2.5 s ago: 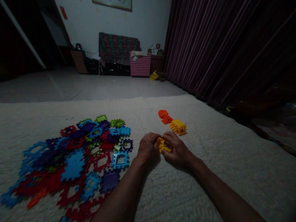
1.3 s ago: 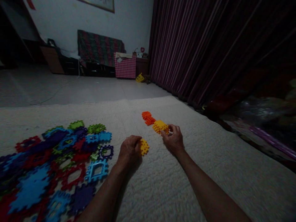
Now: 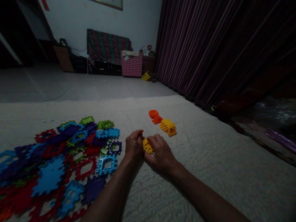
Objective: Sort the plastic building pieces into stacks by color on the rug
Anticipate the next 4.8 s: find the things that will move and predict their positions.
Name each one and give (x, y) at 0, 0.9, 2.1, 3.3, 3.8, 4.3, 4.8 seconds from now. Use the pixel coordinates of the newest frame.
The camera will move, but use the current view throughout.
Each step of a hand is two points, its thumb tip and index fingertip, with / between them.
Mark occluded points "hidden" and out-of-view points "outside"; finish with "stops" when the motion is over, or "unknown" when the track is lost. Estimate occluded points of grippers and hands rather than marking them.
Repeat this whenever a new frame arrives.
yellow square piece with cutout: (148, 146) (175, 132) (174, 133) hidden hidden hidden hidden
solid yellow square piece: hidden (150, 144) (157, 137) (173, 134) stops
left hand: (138, 137)/(143, 131) (140, 137)/(144, 132) (141, 138)/(145, 132) (140, 138)/(144, 130) (138, 138)/(142, 132) (93, 121)/(96, 118) (95, 121)/(91, 120)
right hand: (146, 152)/(145, 143) (171, 133)/(176, 125) (155, 141)/(158, 128) (152, 142)/(149, 140) (149, 139)/(148, 136) (148, 137)/(146, 135) (145, 136)/(142, 134)

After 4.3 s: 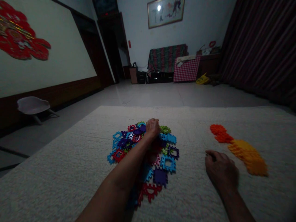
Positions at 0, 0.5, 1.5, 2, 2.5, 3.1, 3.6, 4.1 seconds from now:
solid green square piece: (153, 123) (155, 123) (167, 129) (168, 129) (175, 135) (188, 145) (190, 149) hidden
green square piece: hidden hidden hidden hidden (155, 127) (159, 128) (162, 130) (189, 146)
left hand: (157, 125)/(158, 123) (157, 125)/(154, 123) (167, 131)/(165, 128) (164, 127)/(165, 124) unknown
right hand: (210, 155)/(207, 153) (206, 153)/(201, 149) (206, 153)/(201, 149) (209, 152)/(202, 148) (218, 149)/(217, 144) (190, 152)/(191, 141) (193, 154)/(190, 149) (195, 153)/(197, 146)

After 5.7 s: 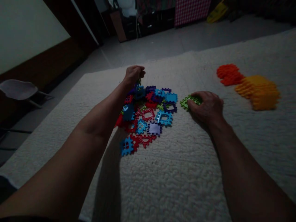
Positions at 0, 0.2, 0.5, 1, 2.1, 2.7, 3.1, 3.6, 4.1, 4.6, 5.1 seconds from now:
right hand: (190, 100)/(191, 97) (190, 100)/(191, 97) (190, 100)/(191, 97) (191, 100)/(191, 97) (189, 102)/(189, 97) (190, 100)/(192, 96) (191, 100)/(192, 95) (196, 88)/(193, 85) (167, 102)/(165, 97) (163, 105)/(160, 101) (163, 105)/(160, 101)

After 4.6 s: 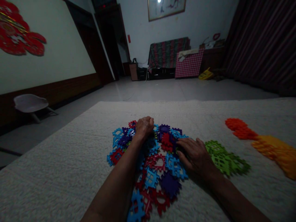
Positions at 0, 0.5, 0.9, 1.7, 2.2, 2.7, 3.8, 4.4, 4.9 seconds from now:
green window piece: hidden (155, 132) (153, 133) (152, 133) (151, 134) (152, 127) (154, 136) (183, 141) (201, 147)
left hand: (152, 119)/(152, 123) (151, 127)/(152, 121) (149, 128)/(153, 121) (150, 125)/(155, 124) (152, 125)/(148, 126) (149, 124)/(157, 119) (154, 132)/(161, 128) (178, 137)/(183, 132) (172, 145)/(180, 140)
right hand: (179, 151)/(175, 145) (178, 151)/(175, 145) (179, 151)/(175, 145) (179, 151)/(175, 145) (179, 151)/(175, 145) (179, 151)/(175, 145) (179, 150)/(176, 144) (187, 142)/(185, 135) (208, 142)/(203, 137)

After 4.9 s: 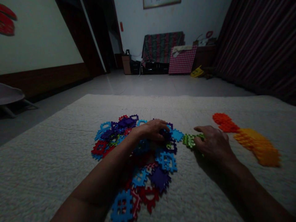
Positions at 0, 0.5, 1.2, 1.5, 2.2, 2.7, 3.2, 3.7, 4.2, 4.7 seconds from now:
purple frame piece: (171, 147) (172, 144) (175, 139) stops
green frame piece: hidden (165, 142) (165, 142) (163, 143) (194, 130) hidden hidden hidden hidden hidden
light blue frame piece: hidden hidden (168, 161) (169, 166) (173, 174) stops
left hand: (163, 139)/(171, 134) (154, 133)/(164, 129) (153, 137)/(161, 131) (154, 137)/(163, 130) (154, 137)/(164, 131) (147, 125)/(155, 124) (132, 137)/(134, 133) (132, 135)/(135, 134) (128, 132)/(132, 134) (127, 131)/(131, 134)
right hand: (197, 135)/(192, 131) (172, 147)/(169, 144) (176, 145)/(168, 136) (171, 148)/(162, 141) (195, 132)/(195, 127) (162, 156)/(155, 147) (141, 154)/(137, 142) (147, 149)/(142, 140) (137, 148)/(137, 140) (136, 148)/(137, 135)

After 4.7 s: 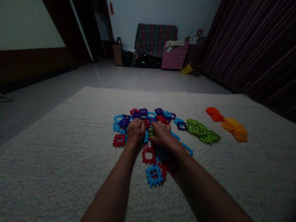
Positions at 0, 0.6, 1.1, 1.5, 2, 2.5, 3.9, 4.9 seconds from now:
green cutout piece: (151, 131) (154, 130) (204, 123) hidden hidden hidden hidden hidden
green cutout piece: hidden hidden hidden hidden (134, 132) (135, 128) (142, 125) (161, 131)
left hand: (143, 123)/(146, 125) (143, 124)/(145, 125) (130, 118)/(133, 116) (124, 122)/(124, 118) (127, 123)/(128, 120) (130, 129)/(134, 122) (139, 124)/(142, 120) (129, 130)/(133, 131)
right hand: (152, 136)/(151, 125) (159, 129)/(156, 126) (200, 118)/(206, 112) (164, 137)/(161, 129) (165, 136)/(164, 135) (165, 136)/(164, 136) (165, 135)/(163, 132) (167, 132)/(165, 130)

